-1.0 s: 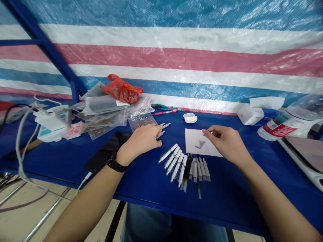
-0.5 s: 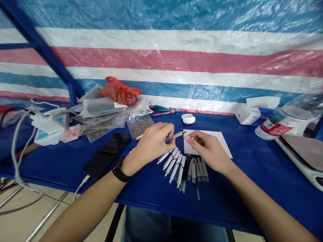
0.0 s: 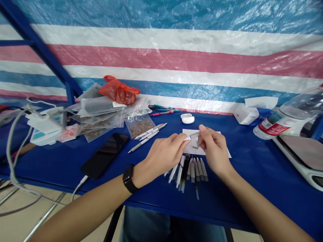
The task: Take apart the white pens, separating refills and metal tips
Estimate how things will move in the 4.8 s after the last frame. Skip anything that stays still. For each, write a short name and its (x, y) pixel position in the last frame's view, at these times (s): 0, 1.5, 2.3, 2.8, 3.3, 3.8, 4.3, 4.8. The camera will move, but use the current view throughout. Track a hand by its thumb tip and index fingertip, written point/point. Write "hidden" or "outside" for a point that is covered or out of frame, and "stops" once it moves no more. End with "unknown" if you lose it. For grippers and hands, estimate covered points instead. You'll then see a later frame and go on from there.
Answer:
white pen barrel: (186, 139) (181, 140) (181, 140) (184, 143) (182, 142) (180, 142) (175, 137) (175, 138)
gray pen grip with metal tip: (198, 134) (198, 134) (198, 132) (201, 135) (203, 131) (214, 129) (211, 141) (205, 139)
black ink refill: hidden hidden hidden (191, 140) (191, 137) (193, 135) (186, 130) (188, 131)
left hand: (185, 141)/(184, 142) (187, 142)/(189, 141) (189, 141)/(190, 142) (190, 143)/(191, 148) (189, 141)/(190, 146) (187, 140)/(193, 141) (179, 136)/(184, 134) (180, 137)/(184, 135)
right hand: (199, 125)/(203, 145) (193, 133)/(195, 125) (198, 134)/(201, 121) (199, 138)/(203, 123) (200, 133)/(204, 125) (210, 122)/(212, 121) (201, 135)/(205, 138) (197, 132)/(199, 134)

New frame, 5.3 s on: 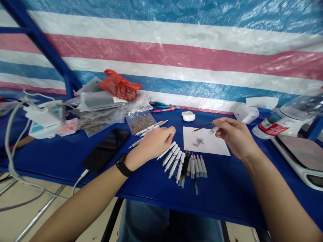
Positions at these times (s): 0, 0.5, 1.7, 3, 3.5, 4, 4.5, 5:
white pen barrel: (166, 151) (159, 153) (160, 150) (160, 150) (160, 150) (160, 150) hidden hidden
white pen barrel: (137, 143) (137, 143) hidden (192, 128) (180, 138) (193, 146) (192, 144) (183, 135)
gray pen grip with metal tip: (215, 130) (200, 155) (197, 164) hidden hidden hidden hidden hidden
gray pen grip with metal tip: hidden hidden hidden hidden (174, 115) (206, 138) (204, 134) (196, 131)
black ink refill: (203, 127) (190, 160) (187, 168) hidden hidden hidden hidden hidden
left hand: (172, 135)/(173, 139) (168, 135)/(167, 139) (156, 135)/(155, 134) (184, 132)/(183, 128) (183, 124)/(182, 132) (200, 147)/(194, 158) (198, 140)/(195, 152) (184, 138)/(184, 139)
right hand: (210, 122)/(214, 125) (190, 151)/(190, 153) (188, 162)/(193, 157) (206, 124)/(205, 134) (180, 148)/(185, 160) (198, 128)/(207, 146) (198, 128)/(201, 147) (193, 131)/(194, 133)

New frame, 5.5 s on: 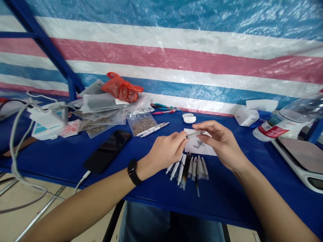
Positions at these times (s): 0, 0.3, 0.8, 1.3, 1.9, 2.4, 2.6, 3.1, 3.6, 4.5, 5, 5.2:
gray pen grip with metal tip: (196, 134) (196, 134) (196, 134) (194, 137) (198, 135) (214, 140) hidden hidden hidden (209, 159) (205, 167) (205, 167)
black ink refill: hidden hidden hidden hidden (189, 137) (192, 135) (192, 136) (188, 129) stops
left hand: (185, 141)/(183, 141) (185, 141)/(184, 140) (184, 141)/(184, 141) (186, 142)/(184, 144) (186, 141)/(184, 143) (185, 140)/(183, 142) (186, 141)/(184, 143) (180, 133)/(178, 136) stops
right hand: (195, 135)/(196, 130) (193, 137)/(195, 134) (193, 136)/(194, 135) (193, 140)/(196, 142) (196, 138)/(199, 140) (213, 130)/(218, 140) (195, 127)/(207, 146) (200, 134)/(214, 144) (198, 141)/(210, 151) (206, 159)/(209, 159) (205, 158)/(204, 159) (204, 149)/(204, 151)

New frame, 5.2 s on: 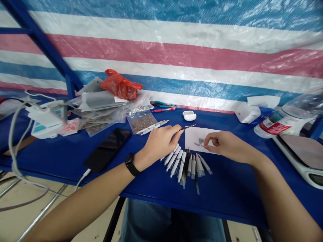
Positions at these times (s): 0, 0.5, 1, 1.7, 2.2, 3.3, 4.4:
white pen barrel: hidden hidden hidden (179, 138) (178, 136) (159, 147) (159, 148)
black ink refill: (187, 127) (188, 127) (187, 127) (191, 134) (191, 130) (211, 140) (202, 155)
left hand: (180, 132)/(178, 134) (180, 132)/(178, 134) (180, 132)/(178, 133) (185, 138)/(183, 142) (184, 135)/(183, 138) (172, 136)/(170, 139) (172, 134)/(168, 138)
right hand: (204, 146)/(205, 149) (205, 140)/(205, 143) (202, 143)/(205, 144) (192, 126)/(193, 134) (199, 122)/(202, 129) (193, 139)/(197, 145) (197, 162)/(198, 153)

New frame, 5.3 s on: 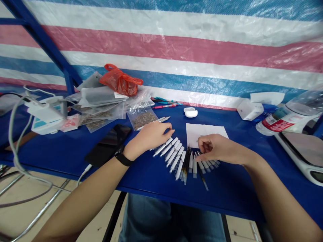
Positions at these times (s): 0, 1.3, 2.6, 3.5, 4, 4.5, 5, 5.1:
white pen barrel: hidden (155, 124) (200, 133) (193, 132) (192, 133) (189, 131) (183, 130) (182, 129)
gray pen grip with metal tip: hidden (162, 120) (213, 124) (206, 123) (208, 127) (204, 125) (221, 116) (222, 114)
left hand: (172, 130)/(168, 134) (153, 128)/(153, 126) (197, 134)/(187, 146) (192, 129)/(186, 145) (190, 131)/(183, 142) (191, 134)/(189, 137) (187, 129)/(190, 129) (186, 129)/(188, 130)
right hand: (193, 161)/(206, 154) (200, 126)/(213, 135) (210, 117)/(211, 135) (201, 125)/(200, 120) (200, 127)/(202, 117) (199, 126)/(200, 117) (220, 115)/(222, 110) (224, 112)/(226, 108)

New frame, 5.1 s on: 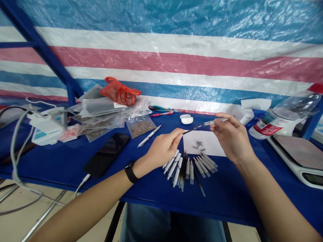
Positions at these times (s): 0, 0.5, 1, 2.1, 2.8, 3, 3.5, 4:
white pen barrel: (178, 136) (178, 136) (173, 132) (161, 132) (156, 147) stops
gray pen grip with metal tip: (213, 122) (208, 133) (217, 125) (218, 141) (199, 144) (205, 141) (208, 137) (207, 136)
black ink refill: (192, 130) (192, 130) (184, 126) (206, 147) (200, 180) stops
black smartphone: (106, 155) (106, 155) (106, 155) (106, 155) (106, 155) (106, 155) (111, 148) (117, 151)
left hand: (181, 136)/(184, 136) (180, 136)/(182, 138) (174, 132)/(176, 132) (160, 132)/(161, 133) (161, 134)/(161, 135) (129, 135)/(120, 125) (118, 147)/(110, 138) (126, 156)/(109, 130)
right hand: (214, 120)/(216, 116) (202, 126)/(203, 127) (214, 123)/(217, 122) (208, 137)/(211, 138) (192, 145)/(194, 146) (197, 133)/(200, 136) (201, 130)/(203, 133) (199, 129)/(203, 132)

